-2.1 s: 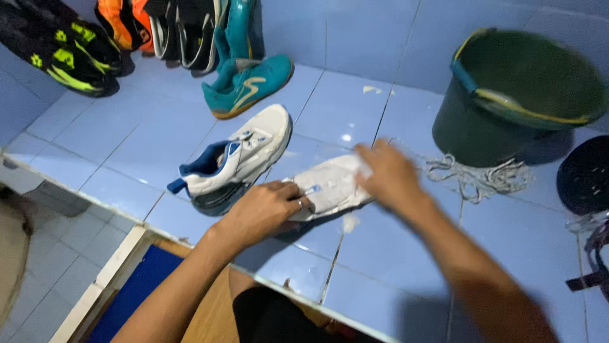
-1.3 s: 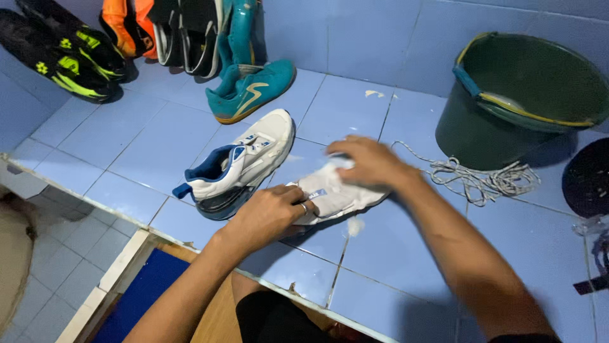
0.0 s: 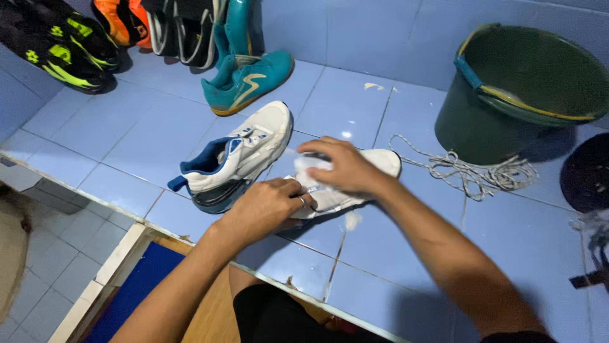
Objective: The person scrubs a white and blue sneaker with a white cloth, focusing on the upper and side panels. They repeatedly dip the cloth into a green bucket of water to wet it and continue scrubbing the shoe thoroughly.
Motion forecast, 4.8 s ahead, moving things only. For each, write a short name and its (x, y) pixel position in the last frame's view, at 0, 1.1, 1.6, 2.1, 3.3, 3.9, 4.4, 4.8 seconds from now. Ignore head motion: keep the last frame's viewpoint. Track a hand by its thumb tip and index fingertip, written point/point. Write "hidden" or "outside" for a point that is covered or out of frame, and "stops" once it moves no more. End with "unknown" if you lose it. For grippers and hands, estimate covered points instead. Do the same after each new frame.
small white scrubber: (312, 166) (337, 156) (325, 185) (357, 187) (364, 174) (360, 153) (323, 166) (313, 171)
right hand: (308, 171)/(295, 149) (336, 163)/(328, 144) (321, 191)/(310, 166) (347, 190)/(346, 167) (357, 184)/(356, 157) (356, 159)/(353, 137) (322, 174)/(309, 152) (316, 177)/(297, 157)

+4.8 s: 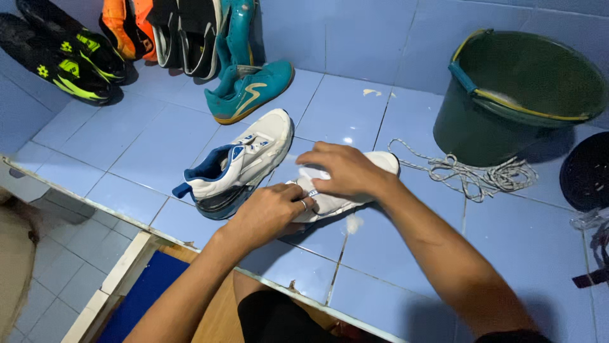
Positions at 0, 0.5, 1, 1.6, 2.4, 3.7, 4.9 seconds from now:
small white scrubber: (313, 176) (355, 162) (349, 156) (332, 162) (340, 163) (371, 178) (381, 172)
right hand: (316, 182)/(298, 163) (380, 180)/(352, 170) (350, 167)/(341, 144) (330, 168)/(319, 151) (337, 168)/(330, 150) (365, 185)/(365, 161) (376, 177)/(370, 155)

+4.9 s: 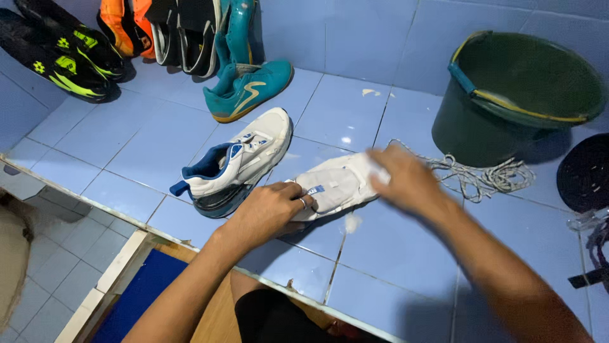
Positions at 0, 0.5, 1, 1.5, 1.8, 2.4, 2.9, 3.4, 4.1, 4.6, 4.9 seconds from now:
small white scrubber: (379, 171) (353, 159) (331, 156) (327, 154) (340, 150) (373, 166) (360, 191) (395, 191) (370, 185) (365, 185) (356, 185)
left hand: (297, 227)/(306, 204) (300, 228)/(304, 208) (300, 226)/(305, 207) (300, 228)/(302, 208) (299, 228)/(305, 206) (299, 227)/(307, 202) (308, 231)/(306, 200) (314, 176)/(317, 162) (293, 194)/(293, 190) (296, 169)/(293, 162) (294, 162)/(285, 162)
right hand: (374, 177)/(368, 155) (351, 167)/(345, 145) (329, 163)/(321, 143) (326, 160)/(317, 141) (339, 157)/(332, 139) (367, 173)/(364, 150) (352, 197)/(349, 173) (385, 196)/(384, 170) (362, 192)/(357, 164) (361, 195)/(345, 159) (362, 202)/(333, 177)

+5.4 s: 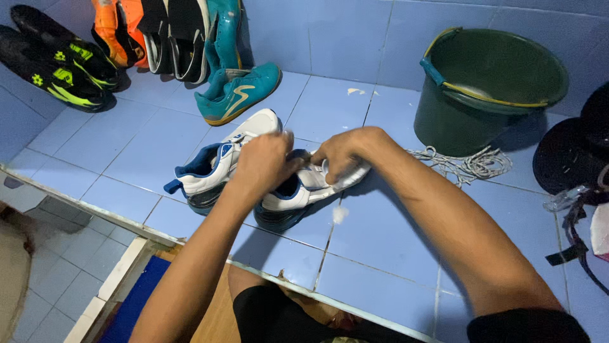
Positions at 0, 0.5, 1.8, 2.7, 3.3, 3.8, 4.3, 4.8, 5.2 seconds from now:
white and blue sneaker: (306, 187) (312, 178) (317, 176) (314, 180) (314, 178) (311, 178) (304, 180) stops
small white scrubber: (326, 169) (362, 169) (366, 169) (362, 161) (363, 161) (335, 170) (314, 174) (328, 164) (316, 173)
left hand: (300, 162)/(287, 152) (305, 201)/(306, 181) (327, 218)/(318, 190) (325, 183)/(320, 174) (313, 169)/(314, 153) (308, 187)/(290, 162) (301, 187)/(293, 168) (304, 189)/(296, 170) (305, 192)/(297, 170)
right hand: (333, 185)/(316, 172) (355, 175)/(334, 157) (359, 177)/(349, 150) (357, 165)/(358, 143) (358, 166)/(359, 144) (332, 178)/(335, 150) (307, 180)/(312, 154) (323, 171)/(326, 148) (310, 182)/(315, 157)

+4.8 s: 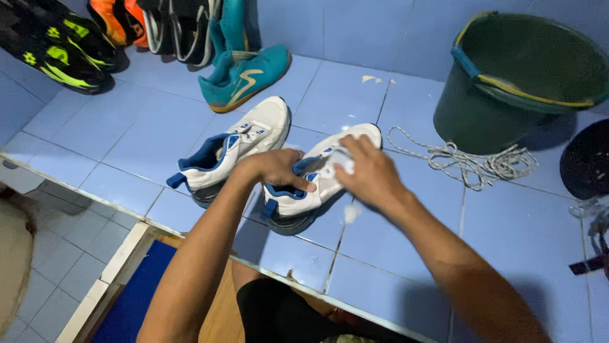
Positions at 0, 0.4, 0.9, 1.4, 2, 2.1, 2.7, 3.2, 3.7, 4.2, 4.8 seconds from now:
small white scrubber: (343, 163) (329, 173) (328, 171) (331, 176) (348, 164) (328, 179) (348, 176) (342, 173) (333, 182) (353, 180) (491, 38)
left hand: (315, 188)/(306, 167) (317, 192)/(307, 166) (314, 190)/(305, 167) (313, 186)/(303, 164) (314, 186)/(302, 162) (312, 186)/(301, 161) (312, 182)/(302, 160) (312, 186)/(303, 162) (316, 190)/(304, 170) (313, 183)/(303, 161) (316, 190)/(304, 155)
right hand: (337, 170)/(340, 145) (323, 182)/(329, 155) (321, 181)/(326, 155) (321, 186)/(325, 157) (339, 171)/(347, 144) (321, 188)/(325, 160) (342, 184)/(337, 164) (336, 180)/(331, 155) (328, 188)/(322, 163) (343, 186)/(343, 161) (469, 50)/(497, 8)

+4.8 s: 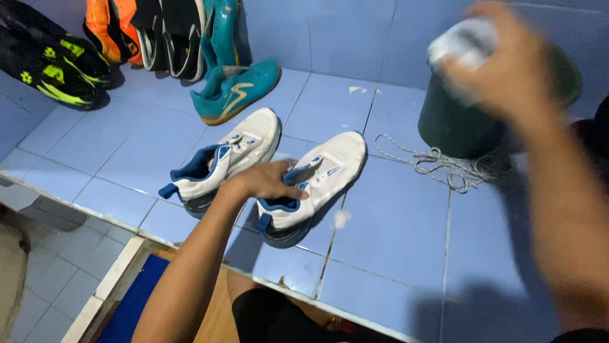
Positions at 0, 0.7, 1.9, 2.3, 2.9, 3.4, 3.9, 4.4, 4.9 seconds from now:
small white scrubber: (462, 48) hidden (323, 154) (302, 176) (306, 173) (332, 144) (308, 172) (321, 156) (315, 166)
left hand: (307, 197)/(295, 163) (310, 227)/(305, 186) (299, 223)/(302, 207) stops
right hand: (444, 60)/(466, 21) (456, 88)/(478, 100) (320, 161)/(314, 142) (295, 179)/(286, 160) (300, 179)/(293, 158) (328, 151)/(325, 130) (299, 179)/(290, 157) (317, 162)/(311, 140) (309, 176)/(301, 148)

